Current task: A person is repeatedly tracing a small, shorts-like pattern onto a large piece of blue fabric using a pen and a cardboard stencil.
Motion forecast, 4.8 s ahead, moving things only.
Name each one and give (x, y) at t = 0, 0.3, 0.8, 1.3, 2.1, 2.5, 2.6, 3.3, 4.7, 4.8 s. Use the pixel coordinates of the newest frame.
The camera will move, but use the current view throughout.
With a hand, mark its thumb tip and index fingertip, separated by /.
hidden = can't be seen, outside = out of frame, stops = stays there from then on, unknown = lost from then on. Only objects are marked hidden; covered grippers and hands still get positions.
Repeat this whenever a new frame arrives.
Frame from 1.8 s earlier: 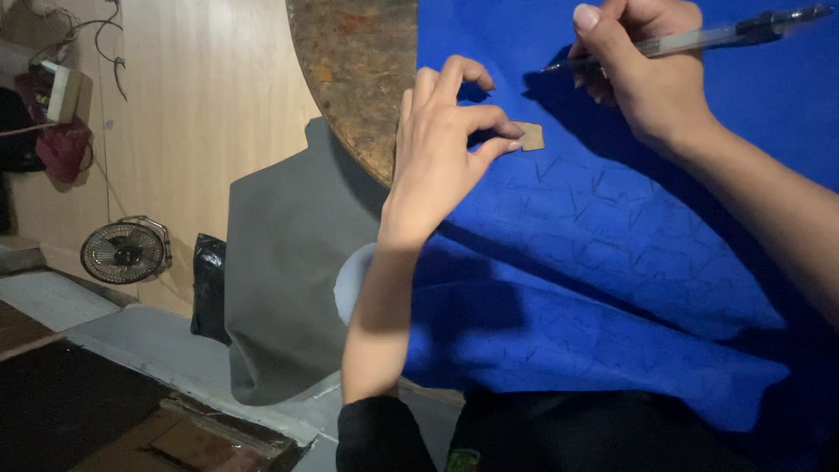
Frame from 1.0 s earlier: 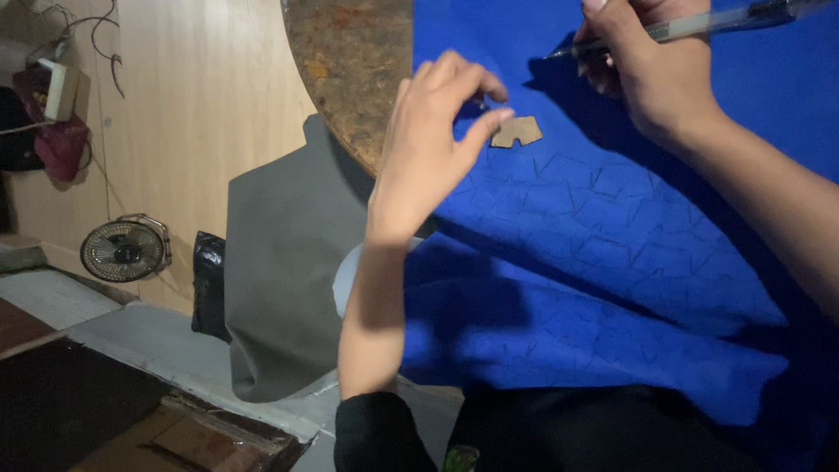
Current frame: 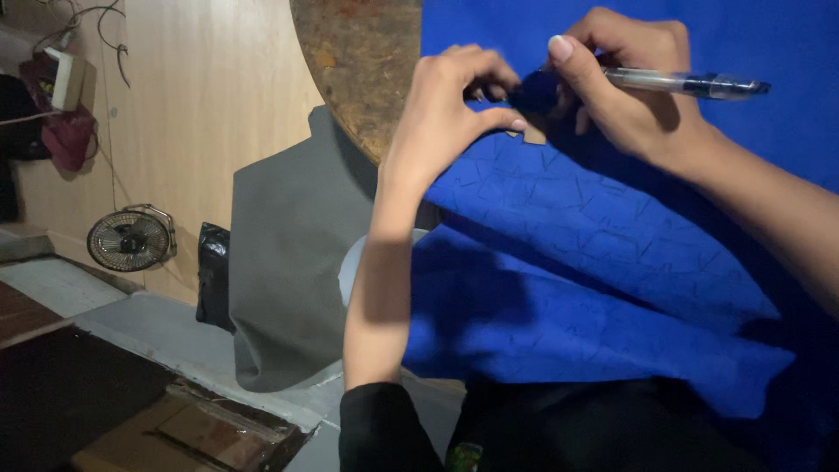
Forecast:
clear and black pen: (653, 80) (670, 77) (619, 110) (618, 108) (622, 111) (643, 92) (653, 88) (602, 119) (624, 121) (622, 127)
left hand: (527, 128)/(515, 97) (523, 121)/(501, 75) (520, 129)/(493, 85) (513, 121)/(497, 78) (519, 119)/(502, 74) (527, 119)/(497, 70) (525, 119)/(494, 68) (510, 119)/(468, 44) (530, 117)/(474, 49) (529, 119)/(473, 49)
right hand: (554, 39)/(557, 73) (546, 58)/(563, 73) (538, 124)/(528, 108) (540, 115)/(529, 108) (541, 119)/(530, 112) (541, 135)/(543, 112) (532, 128)/(556, 115) (509, 133)/(546, 142) (531, 112)/(571, 139) (530, 115)/(568, 139)

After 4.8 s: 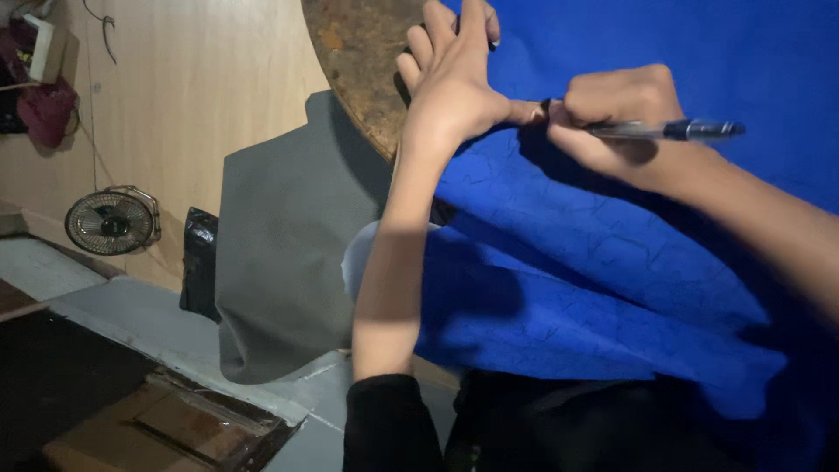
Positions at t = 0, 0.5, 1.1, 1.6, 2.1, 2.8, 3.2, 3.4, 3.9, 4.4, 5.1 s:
clear and black pen: (640, 130) (650, 123) (653, 123) (666, 102) (696, 69) (677, 84) (651, 57) (635, 63) (655, 50) (594, 58) (719, 16)
left hand: (540, 118)/(488, 42) (542, 120)/(493, 42) (544, 112)/(538, 107) (542, 120)/(539, 130) (532, 155)/(552, 117) (550, 157)/(556, 130) (553, 158)/(556, 126) (545, 161)/(553, 130) (542, 165)/(551, 129) (544, 169)/(549, 155) (549, 173)/(568, 130)
right hand: (544, 113)/(583, 139) (553, 108)/(595, 137) (549, 119)/(597, 142) (565, 118)/(605, 134) (592, 92)/(643, 103) (581, 86)/(629, 106) (562, 57)/(618, 78) (545, 67)/(602, 91) (572, 76)/(616, 84) (525, 82)/(561, 97) (615, 4)/(641, 38)

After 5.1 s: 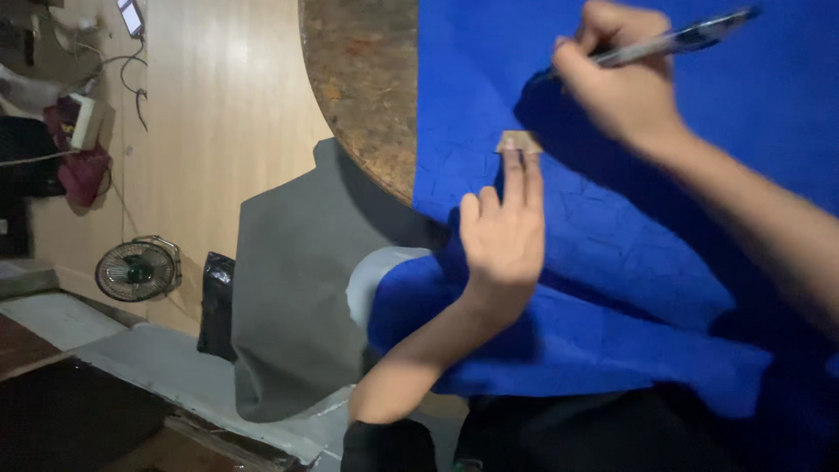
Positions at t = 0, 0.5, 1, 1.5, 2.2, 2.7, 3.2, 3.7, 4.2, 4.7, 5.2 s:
clear and black pen: (645, 49) (653, 54) (568, 98) (557, 124) (656, 55) (657, 73) (622, 102) (627, 85) (611, 82) stops
small cardboard stencil: (518, 142) (560, 144) hidden hidden (562, 146) (567, 145) (569, 151) (571, 144) (568, 150) stops
left hand: (522, 187)/(534, 150) (601, 206)/(572, 151) (617, 207)/(572, 178) (611, 204)/(571, 188) (621, 201)/(576, 152) (625, 201)/(580, 156) (624, 198)/(582, 168) (590, 205)/(582, 156) (590, 207)/(581, 162) (592, 206)/(577, 161) (599, 211)/(582, 164)
right hand: (561, 45)/(585, 70) (569, 47)/(599, 59) (501, 124)/(543, 123) (494, 135)/(526, 145) (587, 35)/(620, 66) (567, 72)/(612, 95) (548, 120)/(595, 130) (559, 109)/(594, 118) (551, 111)/(587, 117) (545, 105)/(590, 113) (549, 111)/(583, 120)

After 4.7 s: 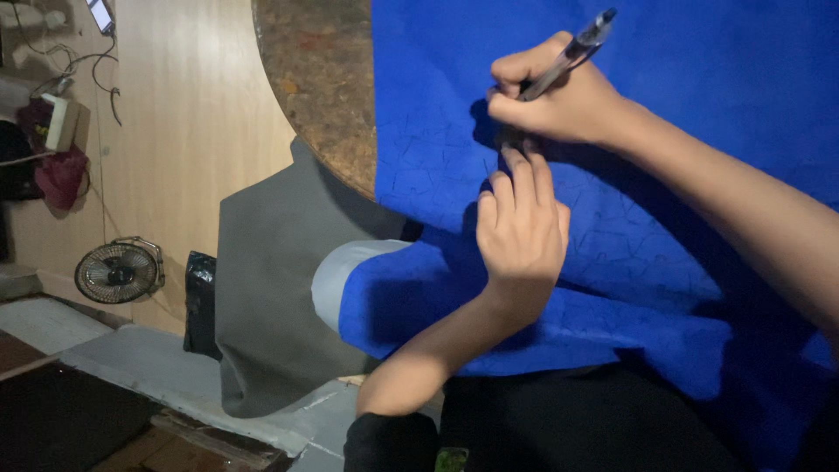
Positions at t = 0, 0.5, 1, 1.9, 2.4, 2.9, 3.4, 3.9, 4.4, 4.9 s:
clear and black pen: (553, 73) (550, 73) (546, 82) (559, 80) (563, 75) (567, 67) (578, 64) (606, 75) (624, 111) (644, 102)
left hand: (544, 196)/(527, 151) (551, 200)/(531, 154) (548, 197)/(533, 163) (553, 196)/(530, 159) (553, 198)/(532, 156) (548, 196)/(532, 149) (545, 191)/(532, 146) (509, 187)/(525, 137) (501, 185)/(523, 145) (499, 167)/(524, 137)
right hand: (494, 97)/(536, 104) (497, 103)/(528, 111) (494, 115)/(525, 122) (497, 106)/(527, 117) (499, 104)/(531, 117) (502, 98)/(532, 109) (512, 95)/(543, 107) (540, 100)/(570, 109) (541, 114)/(575, 132) (555, 115)/(595, 131)

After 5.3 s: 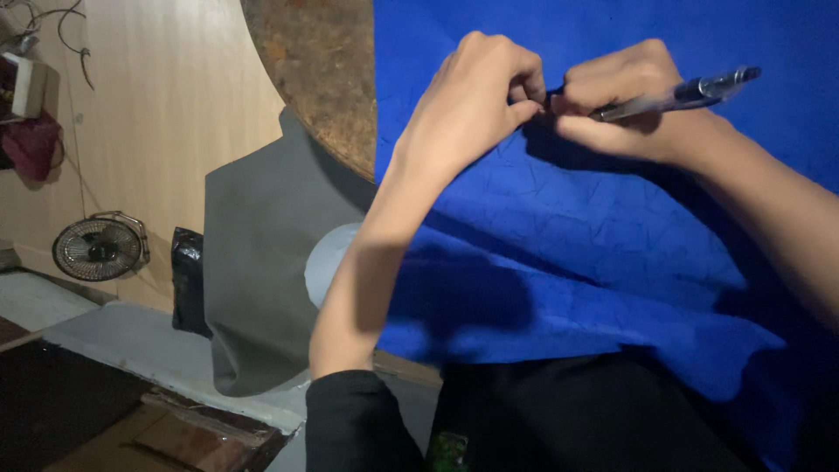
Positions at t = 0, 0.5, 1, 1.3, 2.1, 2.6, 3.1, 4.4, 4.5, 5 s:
clear and black pen: (655, 101) (633, 104) (653, 96) (638, 116) (634, 116) (628, 124) (630, 120) (609, 115) (613, 116) outside
small cardboard stencil: (537, 106) (531, 103) (538, 105) (535, 107) (534, 108) (533, 106) (536, 103) (521, 103) (521, 107) (554, 102)
left hand: (523, 107)/(531, 108) (511, 105)/(521, 106) (512, 94)/(529, 95) (512, 99)/(524, 87) (508, 99)/(524, 92) (505, 94)/(523, 94) (507, 94)/(525, 93) (521, 107)/(511, 2) (519, 105)/(511, 13) (562, 66)/(564, 74)
right hand: (551, 114)/(586, 131) (539, 112)/(589, 126) (554, 95)/(605, 115) (530, 111)/(572, 130) (533, 110)/(562, 128) (535, 116)/(574, 131) (539, 101)/(569, 125) (522, 113)/(550, 126) (527, 115)/(545, 127) outside

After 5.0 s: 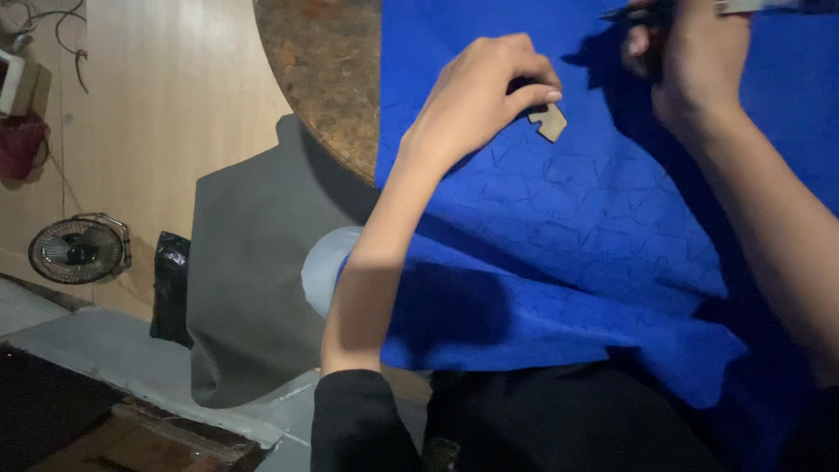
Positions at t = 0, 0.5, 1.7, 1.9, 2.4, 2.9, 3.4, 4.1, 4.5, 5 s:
clear and black pen: (728, 7) (601, 138) (632, 158) (641, 159) (654, 153) (677, 94) (648, 112) (668, 80) (661, 82) (704, 98)
small cardboard stencil: (547, 121) (526, 119) (564, 139) (563, 139) (566, 138) stops
left hand: (554, 88)/(555, 95) (484, 156)/(478, 102) (649, 231)/(585, 157) (650, 237)/(584, 155) (665, 236)/(580, 144) (668, 234)/(583, 179) (673, 227)/(598, 211) (639, 189)/(588, 183) (565, 189)/(574, 180) (561, 179)/(577, 149)
right hand: outside/(674, 4) (528, 126)/(544, 102) (577, 134)/(572, 123) (581, 140)/(577, 129) (583, 138)/(581, 123) (561, 103)/(606, 127) (568, 109)/(587, 134) (586, 90)/(618, 115) (587, 92)/(604, 116) (613, 105)/(646, 128)

